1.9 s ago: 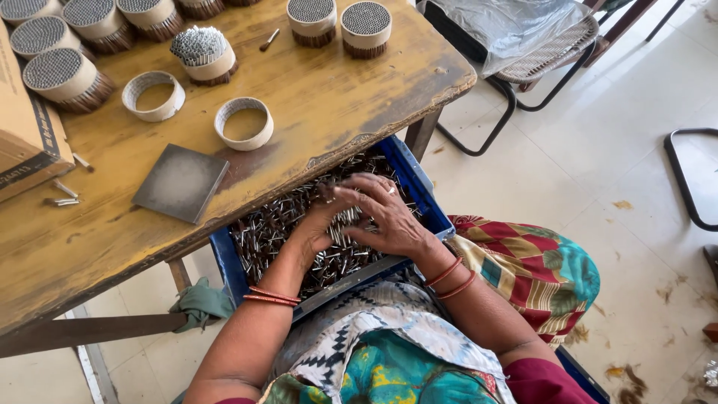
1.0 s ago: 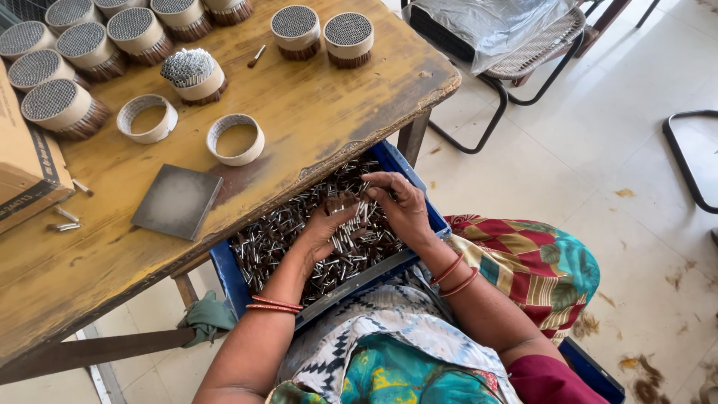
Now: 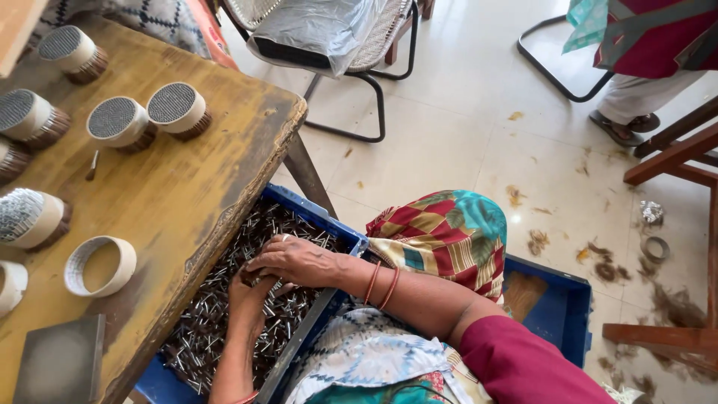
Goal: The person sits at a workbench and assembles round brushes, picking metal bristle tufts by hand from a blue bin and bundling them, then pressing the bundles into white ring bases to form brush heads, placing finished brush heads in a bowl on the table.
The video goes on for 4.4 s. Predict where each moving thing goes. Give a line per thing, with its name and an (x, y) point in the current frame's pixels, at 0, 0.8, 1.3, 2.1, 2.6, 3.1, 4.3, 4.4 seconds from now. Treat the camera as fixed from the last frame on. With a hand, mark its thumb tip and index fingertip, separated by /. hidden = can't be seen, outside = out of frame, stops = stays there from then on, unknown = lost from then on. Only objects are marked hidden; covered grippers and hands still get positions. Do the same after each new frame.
bundle of brown bristle tufts with metal ferrules: (254, 275) (248, 275) (276, 281) (270, 278) (266, 277) (266, 280) (234, 278) (250, 268)
left hand: (274, 275)/(268, 257) (273, 272)/(270, 249) (291, 284)/(291, 274) unknown
right hand: (270, 282)/(248, 267) (260, 298)/(222, 258) (536, 186)/(533, 200) (468, 230)/(463, 236) (522, 281)/(506, 301) (517, 247)/(511, 250) (229, 297)/(214, 278) (243, 273)/(239, 263)

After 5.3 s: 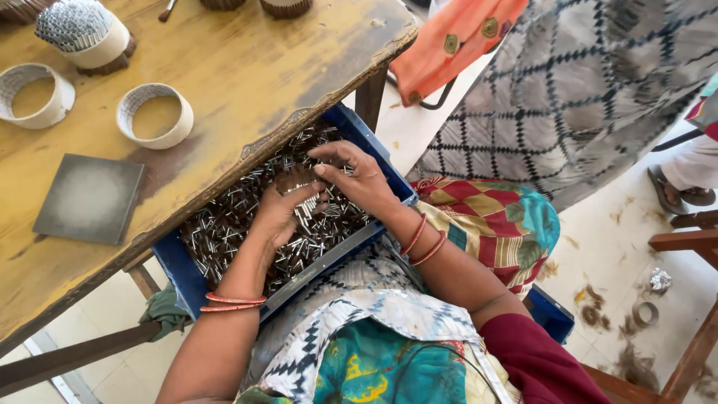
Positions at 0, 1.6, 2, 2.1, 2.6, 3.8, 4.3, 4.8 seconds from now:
bundle of brown bristle tufts with metal ferrules: (303, 193) hidden hidden (299, 221) (292, 215) (299, 204) (308, 199) (294, 193)
right hand: (320, 170)/(313, 156) (315, 220)/(303, 190) (384, 220)/(385, 168) (487, 190)/(485, 162) (545, 296)/(526, 293) (296, 237)/(273, 186) (303, 191)/(297, 180) (304, 200)/(290, 192)

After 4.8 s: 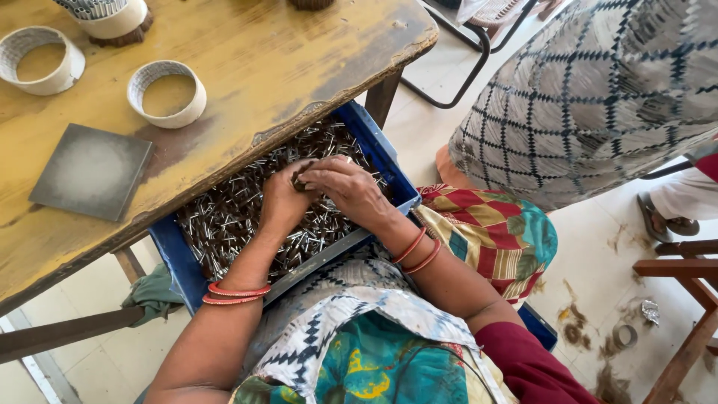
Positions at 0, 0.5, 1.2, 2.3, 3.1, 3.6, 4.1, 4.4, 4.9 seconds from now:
bundle of brown bristle tufts with metal ferrules: (305, 178) (306, 181) (294, 172) (301, 187) (299, 169) stops
left hand: (321, 189)/(315, 157) (315, 172)/(316, 163) (317, 184)/(308, 170) (323, 189)/(328, 176) (317, 180)/(297, 147) (311, 177)/(293, 140) (307, 163)/(307, 154) (308, 166)/(309, 156) (311, 168)/(314, 155)
right hand: (316, 185)/(304, 175) (331, 171)/(321, 162) (315, 191)/(308, 170) (303, 215)/(284, 158) (314, 172)/(307, 156) (307, 190)/(305, 180) (318, 177)/(326, 170) (320, 170)/(322, 161) (323, 173)/(315, 157)

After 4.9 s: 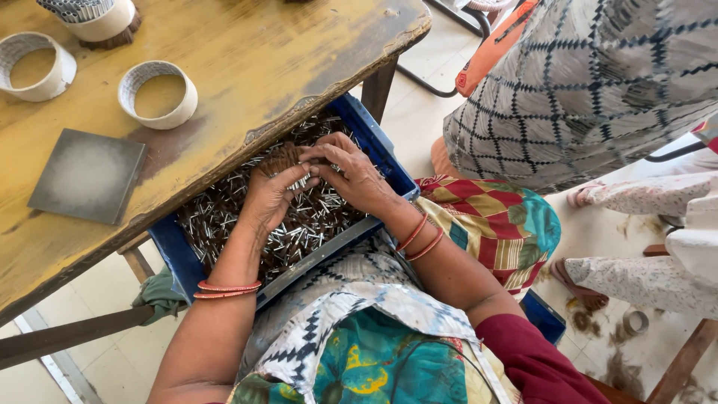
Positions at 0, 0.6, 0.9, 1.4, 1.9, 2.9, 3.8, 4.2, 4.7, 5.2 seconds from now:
bundle of brown bristle tufts with metal ferrules: (288, 166) (291, 165) (295, 180) (297, 178) (303, 176) (310, 172) (340, 166) (340, 173) (325, 192) (298, 164)
white ring base: (158, 94) (158, 94) (158, 94) (158, 94) (158, 94) (158, 94) (186, 98) (208, 97) stops
left hand: (303, 166)/(307, 152) (308, 168)/(307, 151) (322, 185)/(325, 167) (322, 185)/(317, 163) (315, 180)/(287, 131) (319, 189)/(300, 140) (213, 134)/(179, 130) (227, 134)/(181, 109) (340, 223)/(328, 141) (326, 174)/(310, 131)
right hand: (315, 169)/(306, 154) (302, 191)/(295, 139) (306, 208)/(280, 151) (306, 204)/(278, 155) (317, 153)/(310, 140) (295, 203)/(300, 145) (333, 130)/(328, 150) (334, 134)/(327, 157) (305, 200)/(305, 191) (339, 151)/(321, 143)

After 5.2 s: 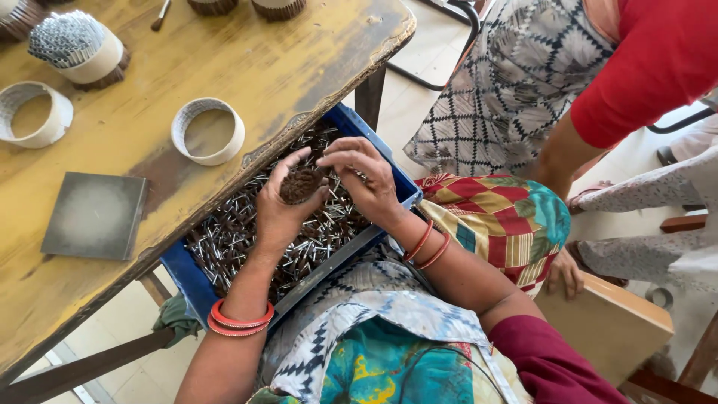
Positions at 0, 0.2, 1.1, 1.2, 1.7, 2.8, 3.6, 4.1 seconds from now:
bundle of brown bristle tufts with metal ferrules: (301, 185) (297, 186) (289, 186) (284, 183) (285, 184) (308, 202) (204, 116) (236, 144)
left hand: (330, 192)/(310, 151) (324, 187)/(294, 144) (311, 191)/(293, 154) (307, 190)/(291, 158) (301, 183)/(297, 168) (327, 220)/(274, 139) (242, 145)/(106, 58) (274, 215)/(268, 189)
right hand: (340, 169)/(322, 164) (329, 188)/(305, 181) (312, 194)/(303, 182) (308, 201)/(304, 189) (313, 205)/(312, 182) (290, 223)/(295, 195) (196, 136)/(186, 104) (292, 151)/(275, 115)

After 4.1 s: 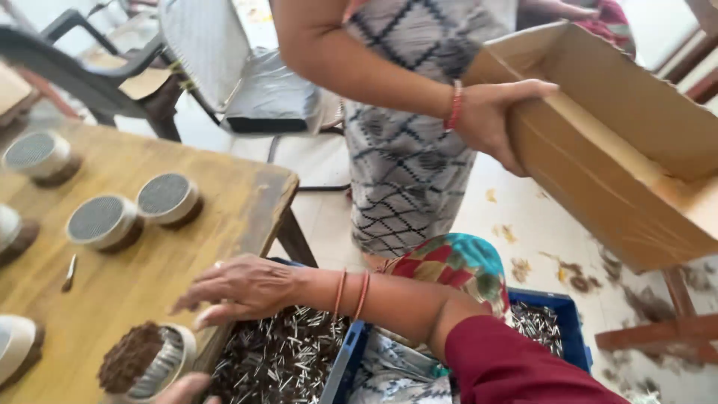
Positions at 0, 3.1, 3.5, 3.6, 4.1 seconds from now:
right hand: (201, 331)/(172, 306) (267, 341)/(259, 337) (280, 347)/(256, 326) (275, 342)/(264, 344) (262, 359)/(241, 340)

